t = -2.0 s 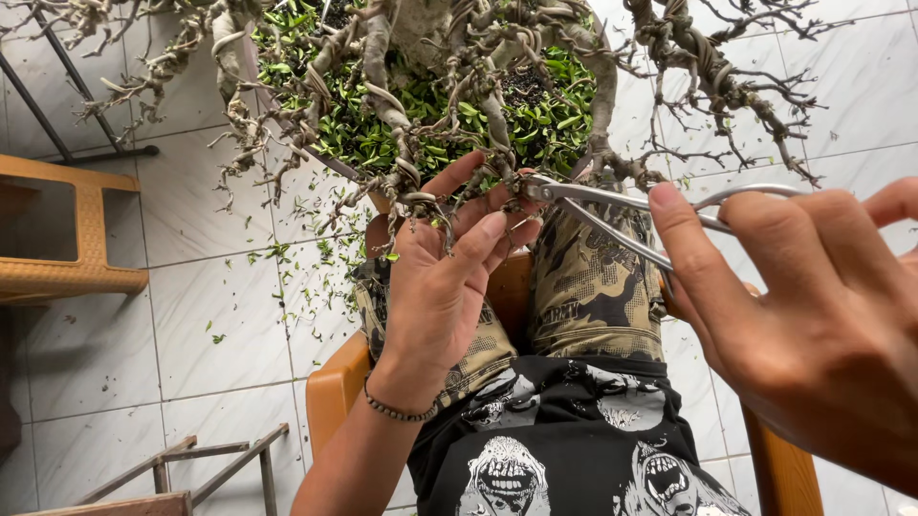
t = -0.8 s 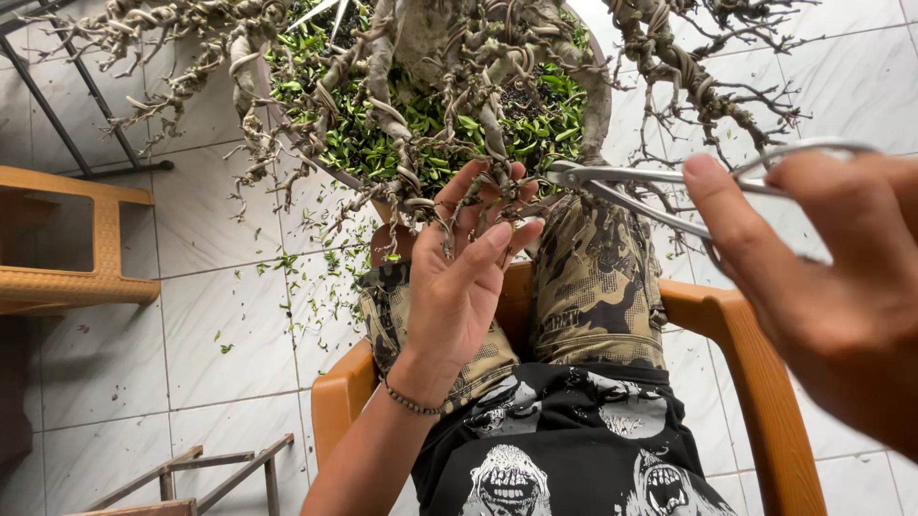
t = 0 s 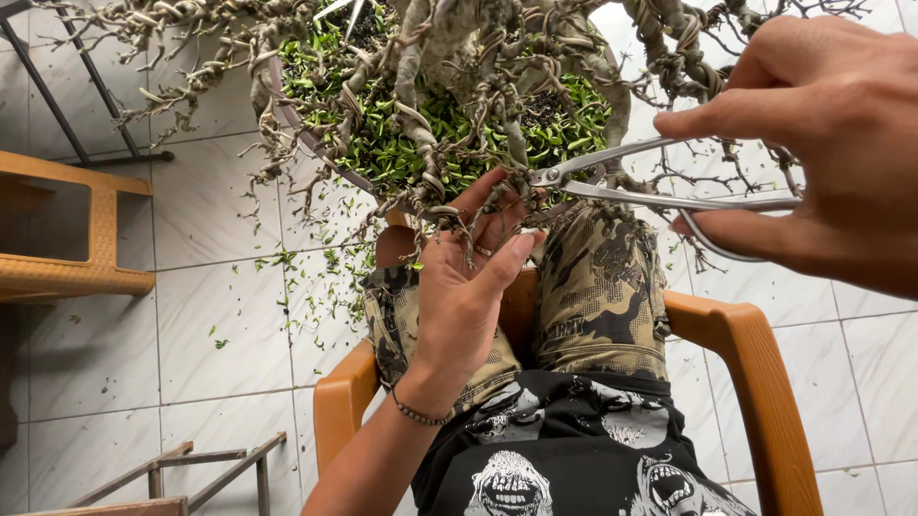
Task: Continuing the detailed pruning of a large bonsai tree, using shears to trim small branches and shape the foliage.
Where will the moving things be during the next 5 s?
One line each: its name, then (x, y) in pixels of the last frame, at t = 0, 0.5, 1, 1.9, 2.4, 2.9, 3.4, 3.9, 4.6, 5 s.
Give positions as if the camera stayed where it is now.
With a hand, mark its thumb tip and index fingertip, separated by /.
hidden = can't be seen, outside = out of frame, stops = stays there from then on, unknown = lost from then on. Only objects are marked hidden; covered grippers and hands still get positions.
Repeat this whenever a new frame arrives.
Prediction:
silver long-handled bonsai shears: (653, 182) (640, 179) (642, 175) (721, 198) (705, 214) (689, 210) (739, 197) (790, 185) (592, 338) (527, 300)
left hand: (530, 242)/(505, 176) (530, 245)/(505, 176) (523, 249)/(487, 178) (865, 290)/(779, 75) (850, 288)/(763, 146) (759, 227)/(742, 159) (793, 210)/(741, 179) (383, 349)/(399, 388) (470, 213)/(507, 172) (463, 211)/(507, 183)
right hand: (682, 226)/(665, 119) (669, 219)/(647, 125) (677, 219)/(651, 133) (708, 207)/(776, 166) (732, 199)/(769, 177) (751, 191)/(730, 241) (744, 200)/(732, 241) (849, 268)/(860, 76) (625, 420)/(583, 356) (517, 335)/(534, 287)

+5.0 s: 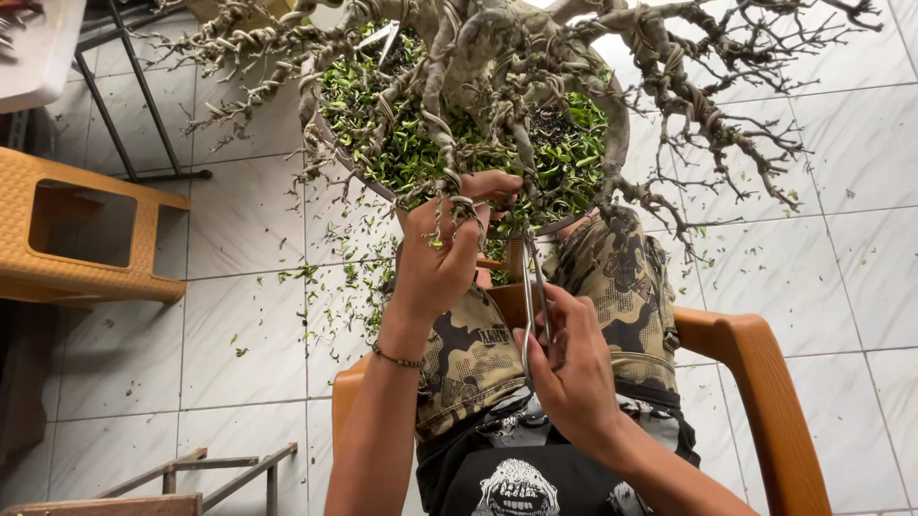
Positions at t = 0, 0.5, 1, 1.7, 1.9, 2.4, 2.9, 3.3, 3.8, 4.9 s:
silver long-handled bonsai shears: (534, 301) (516, 273) (541, 303) (581, 308) (580, 317) (593, 319) (601, 320) stops
left hand: (475, 210)/(515, 186) (477, 227)/(485, 208) (508, 209)/(515, 163) (494, 205)/(513, 205) (443, 199)/(489, 188) (530, 258)/(540, 241) (517, 242)/(530, 236) (521, 239)/(535, 234) (523, 233)/(538, 241) (521, 231)/(527, 210)
right hand: (523, 333)/(540, 289) (502, 313)/(515, 282) (536, 346)/(563, 302) (574, 347)/(596, 307) (573, 353)/(592, 311) (591, 356)/(600, 313) (602, 358)/(613, 314) stops

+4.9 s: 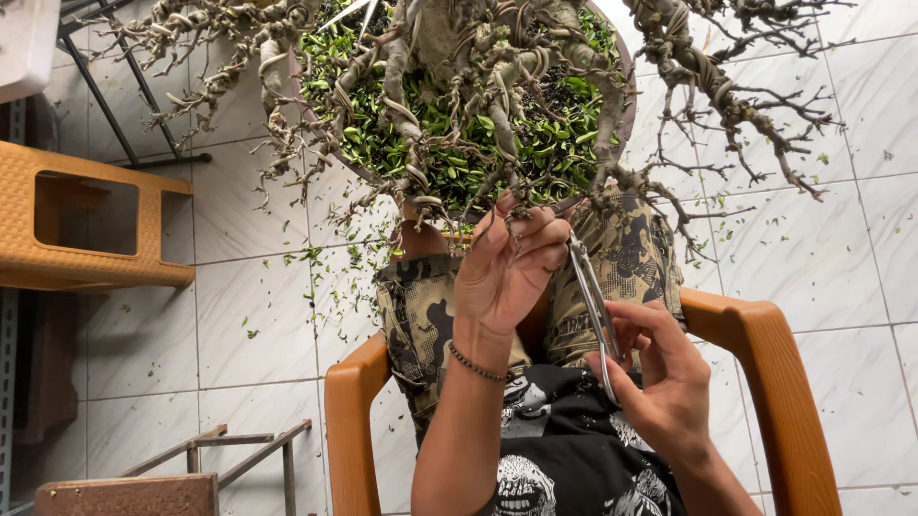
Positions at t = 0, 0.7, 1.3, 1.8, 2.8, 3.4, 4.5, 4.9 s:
left hand: (500, 225)/(506, 203) (503, 224)/(518, 187) (493, 242)/(478, 222) (494, 241)/(484, 229) (498, 233)/(498, 216) (504, 237)/(495, 220) (517, 234)/(486, 189) (521, 224)/(505, 210)
right hand: (591, 355)/(610, 309) (599, 355)/(616, 305) (606, 353)/(625, 304) (607, 352)/(632, 301) (607, 351)/(632, 301) (605, 350)/(631, 298) (599, 355)/(620, 304) (602, 339)/(625, 289)

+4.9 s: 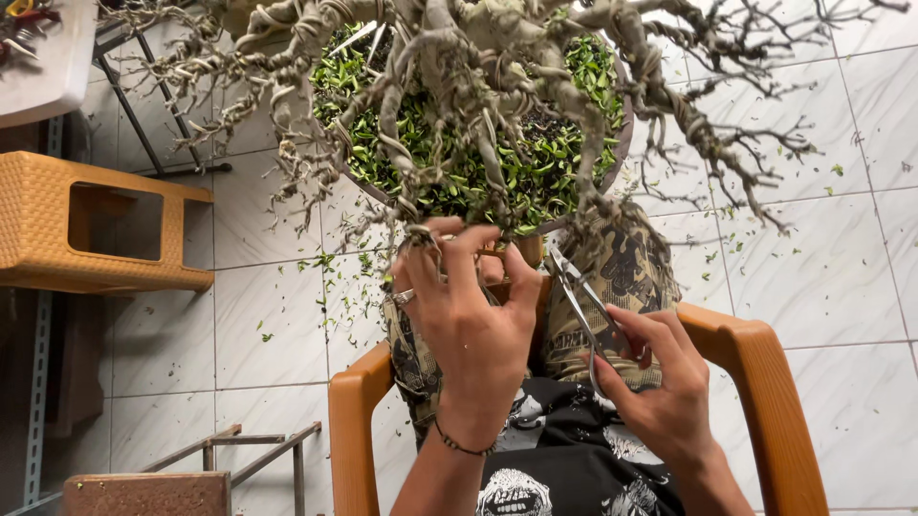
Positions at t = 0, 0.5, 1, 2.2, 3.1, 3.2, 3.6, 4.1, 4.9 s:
silver long-handled bonsai shears: (585, 312) (581, 282) (577, 286) (592, 279) (574, 306) (560, 297) (514, 263) (506, 247) (502, 263)
left hand: (505, 248)/(489, 237) (496, 268)/(496, 226) (516, 236)/(523, 192) (553, 218)/(508, 189) (416, 206)/(403, 174) (424, 218)/(396, 180) (432, 187)/(424, 158) (421, 188)/(430, 172) (423, 193)/(434, 176)
right hand: (589, 355)/(610, 308) (601, 326)/(611, 280) (606, 328)/(629, 292) (607, 324)/(624, 282) (582, 354)/(588, 331) (564, 339)/(572, 286) (511, 282)/(519, 227) (509, 271)/(518, 214) (509, 287)/(521, 240)

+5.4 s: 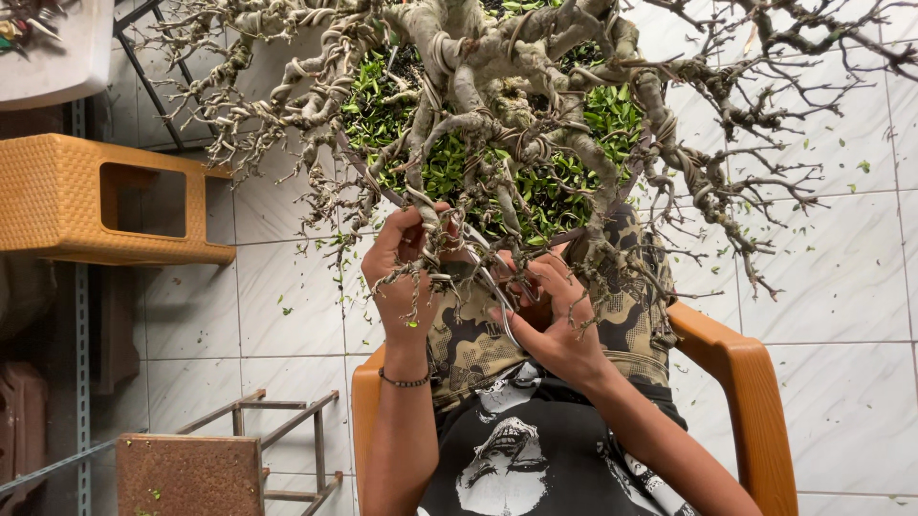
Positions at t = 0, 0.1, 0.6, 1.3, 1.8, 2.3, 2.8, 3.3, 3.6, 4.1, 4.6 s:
silver long-handled bonsai shears: (492, 282) (490, 282) (486, 282) (559, 261) (542, 251) (528, 270) (512, 271) (505, 269) (503, 266) (510, 260) (550, 261)
left hand: (435, 238)/(433, 216) (434, 240)/(433, 220) (446, 240)/(436, 211) (496, 214)/(503, 178) (438, 203)/(470, 183) (483, 217)/(457, 166) (482, 226)/(467, 186) (480, 231)/(465, 181) (469, 246)/(467, 186) (429, 263)/(473, 183) (469, 190)/(508, 168)
right hand: (498, 308)/(520, 278) (496, 308)/(518, 281) (483, 309)/(500, 280) (553, 302)/(569, 260) (538, 280)/(554, 239) (517, 300)/(536, 256) (508, 288)/(545, 240) (502, 293)/(542, 250) (504, 291)/(539, 251) (502, 288)/(533, 263) (542, 297)/(567, 285)

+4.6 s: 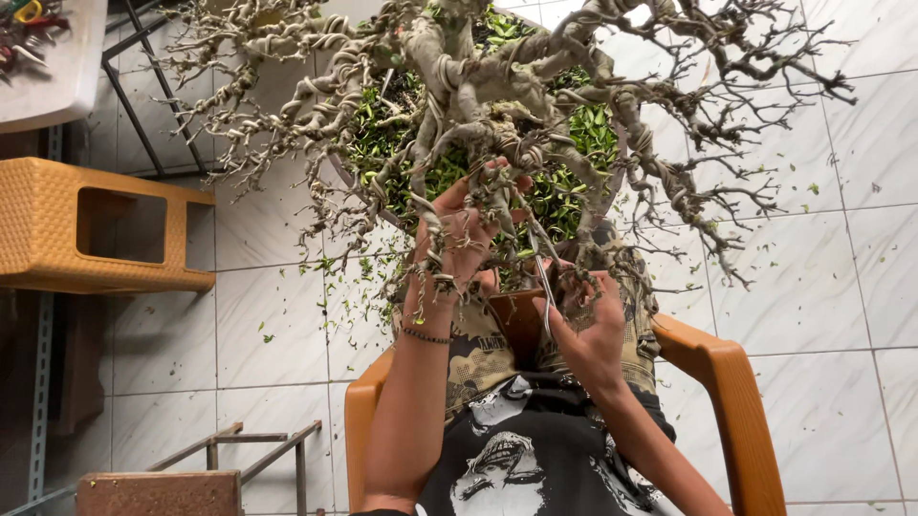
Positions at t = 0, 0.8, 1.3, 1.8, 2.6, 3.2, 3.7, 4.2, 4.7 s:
silver long-handled bonsai shears: (542, 267) (565, 264) (558, 271) (545, 276) (515, 279) (512, 260) (540, 285) (554, 275) (545, 263)
left hand: (467, 199)/(502, 179) (465, 202)/(508, 170) (477, 200)/(470, 172) (485, 230)/(485, 219) (471, 204)/(458, 196) (472, 198)/(451, 188) (415, 202)/(445, 177) (467, 210)/(487, 188) (470, 228)/(490, 194)
right hand: (536, 301)/(559, 289) (555, 302)/(585, 263) (553, 308)/(583, 270) (543, 316)/(567, 287) (519, 299)/(531, 257) (511, 289)/(508, 242) (542, 324)/(549, 284) (544, 316)/(570, 275) (534, 281)/(587, 232)

